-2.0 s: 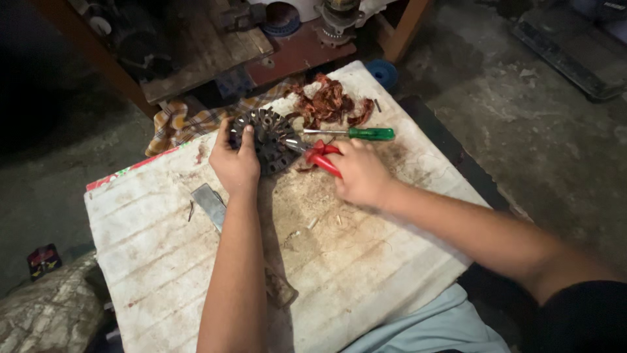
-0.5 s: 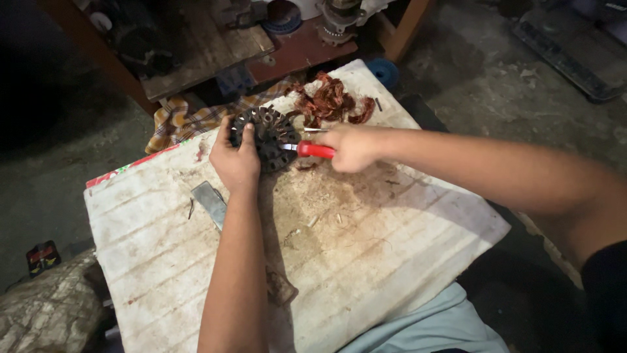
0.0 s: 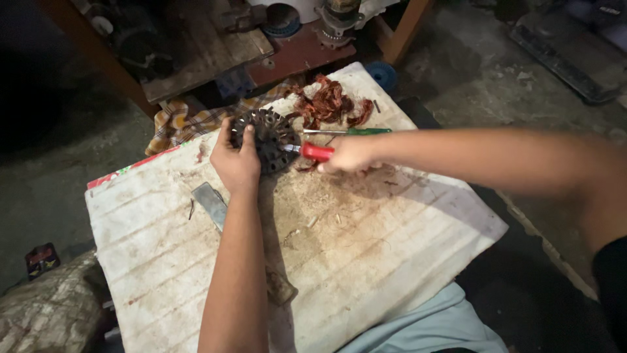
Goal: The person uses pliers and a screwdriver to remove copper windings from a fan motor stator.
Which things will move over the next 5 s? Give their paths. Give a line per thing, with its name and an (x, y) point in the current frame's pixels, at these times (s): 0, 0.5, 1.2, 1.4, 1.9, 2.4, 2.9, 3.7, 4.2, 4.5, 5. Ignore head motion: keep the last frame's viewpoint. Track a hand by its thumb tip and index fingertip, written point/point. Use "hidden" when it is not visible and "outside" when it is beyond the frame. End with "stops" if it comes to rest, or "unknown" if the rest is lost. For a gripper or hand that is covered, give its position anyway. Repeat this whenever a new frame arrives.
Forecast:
red-handled cutting pliers: (316, 152) (320, 152) (323, 151) (314, 150) (319, 148) (320, 153) (317, 145) (315, 147) (316, 155) (320, 160) (317, 166)
right hand: (326, 173)/(336, 172) (350, 169)/(339, 141) (348, 173)/(330, 174) (343, 172)/(330, 166) (323, 177)/(322, 145) (345, 171)/(333, 144) (324, 145)/(315, 139) (310, 153)/(322, 144) (300, 152)/(316, 166) (320, 174)/(326, 167) (334, 184)/(333, 172)

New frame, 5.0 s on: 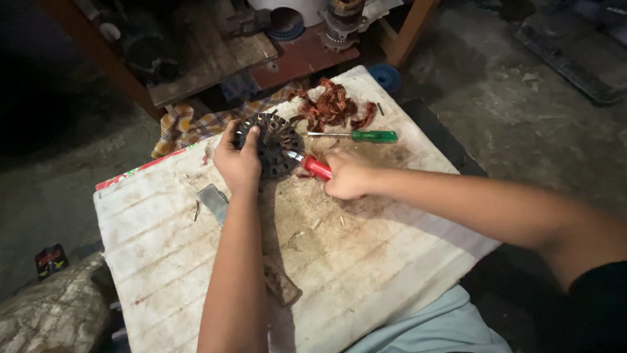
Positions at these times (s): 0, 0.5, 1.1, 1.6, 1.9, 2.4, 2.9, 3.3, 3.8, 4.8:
red-handled cutting pliers: (317, 168) (325, 164) (322, 159) (323, 166) (331, 164) (324, 161) (321, 161) (319, 172) (320, 167) (321, 164)
right hand: (335, 185)/(334, 173) (316, 168)/(322, 176) (338, 175)/(335, 166) (336, 181)/(326, 149) (347, 180)/(338, 177) (336, 179)/(319, 177) (336, 176)/(320, 179) (340, 177)/(315, 179) (332, 180)/(316, 181) (330, 186)/(325, 185)

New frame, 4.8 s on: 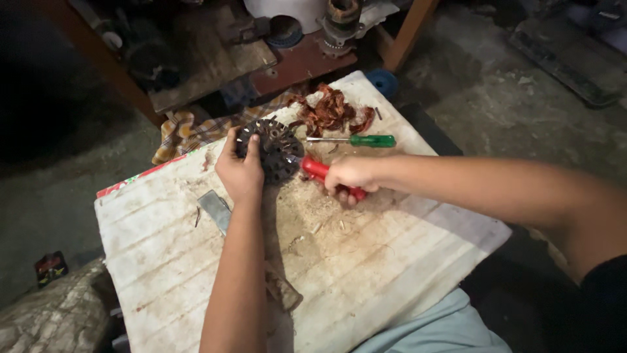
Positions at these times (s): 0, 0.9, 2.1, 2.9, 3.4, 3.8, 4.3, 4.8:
red-handled cutting pliers: (320, 171) (322, 172) (320, 167) (319, 168) (319, 169) (320, 167) (321, 166) (336, 155)
right hand: (330, 193)/(325, 191) (343, 191)/(333, 172) (333, 186)/(335, 164) (333, 187)/(336, 164) (336, 189)/(337, 166) (335, 188)/(336, 162) (334, 185)/(336, 163) (345, 181)/(351, 154)

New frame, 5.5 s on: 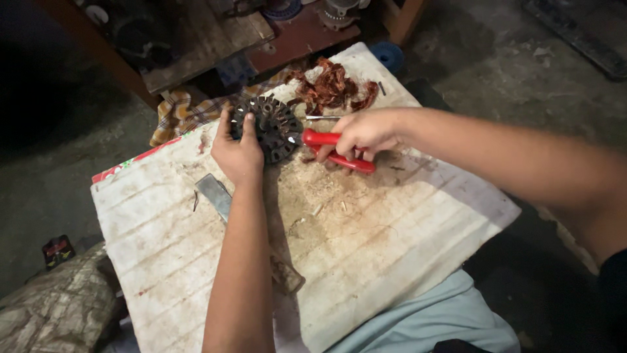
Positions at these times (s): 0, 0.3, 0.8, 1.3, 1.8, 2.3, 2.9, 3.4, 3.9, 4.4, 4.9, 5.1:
red-handled cutting pliers: (327, 146) (319, 138) (315, 140) (321, 137) (317, 134) (327, 145) (328, 141) (310, 136) (314, 148) (321, 112) (323, 117) (319, 121)
left hand: (249, 116)/(228, 106) (248, 118)/(231, 109) (247, 117)/(231, 109) (247, 119)/(229, 109) (248, 118)/(229, 109) (249, 118)/(231, 109) (249, 118)/(232, 108) (249, 118)/(230, 108) (247, 118)/(230, 110) (249, 118)/(222, 116) (243, 127)/(223, 115) (246, 128)/(225, 115)
right hand: (346, 157)/(326, 159) (344, 154)/(325, 147) (339, 153)/(327, 155) (331, 153)/(317, 156) (318, 164)/(335, 139) (330, 158)/(334, 166) (351, 163)/(329, 164) (310, 149)/(309, 156) (344, 166)/(341, 158) (314, 142)/(308, 134) (321, 149)/(312, 141) (320, 155)/(308, 145)

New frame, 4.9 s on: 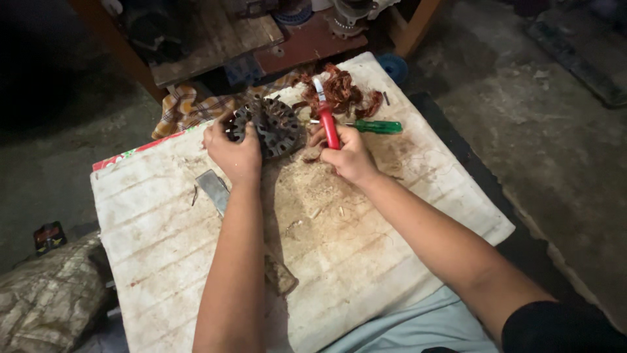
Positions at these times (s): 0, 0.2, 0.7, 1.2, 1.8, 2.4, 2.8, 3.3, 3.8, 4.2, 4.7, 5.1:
red-handled cutting pliers: (328, 122) (324, 126) (324, 125) (329, 126) (327, 124) (326, 129) (326, 151) (326, 157) (325, 161) (329, 149) stops
left hand: (248, 126)/(230, 112) (251, 127)/(231, 112) (258, 126)/(235, 110) (291, 145)/(282, 134) (260, 121)/(254, 118) (254, 119)/(233, 113) (258, 120)/(228, 115) (249, 121)/(229, 114) (250, 123)/(230, 112) (252, 124)/(224, 112) (253, 121)/(224, 107) (255, 118)/(226, 109)
right hand: (324, 153)/(315, 145) (323, 159)/(311, 148) (323, 159)/(312, 148) (325, 158)/(317, 148) (327, 160)/(316, 150) (317, 155)/(313, 147) (334, 165)/(316, 162) (344, 151)/(305, 163) (343, 164)/(299, 163) (333, 154)/(322, 157) (322, 162)/(318, 159) (318, 166)/(327, 171)

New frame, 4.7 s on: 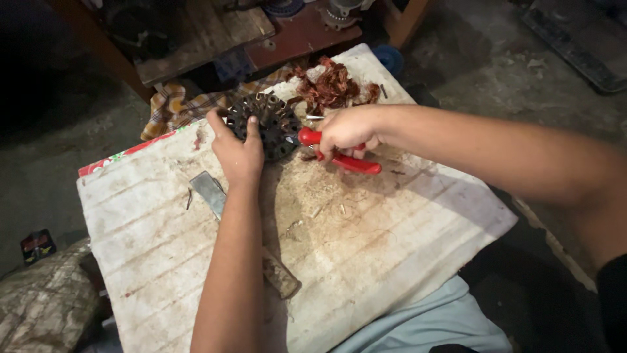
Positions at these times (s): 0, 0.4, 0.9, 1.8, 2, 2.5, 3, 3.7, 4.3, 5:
right hand: (324, 159)/(320, 156) (319, 164)/(329, 168) (344, 169)/(335, 149) (335, 146)/(316, 161) (340, 153)/(326, 163) (339, 181)/(331, 169) (357, 170)/(343, 141) (340, 154)/(318, 159) (349, 165)/(324, 160) (336, 168)/(320, 161)

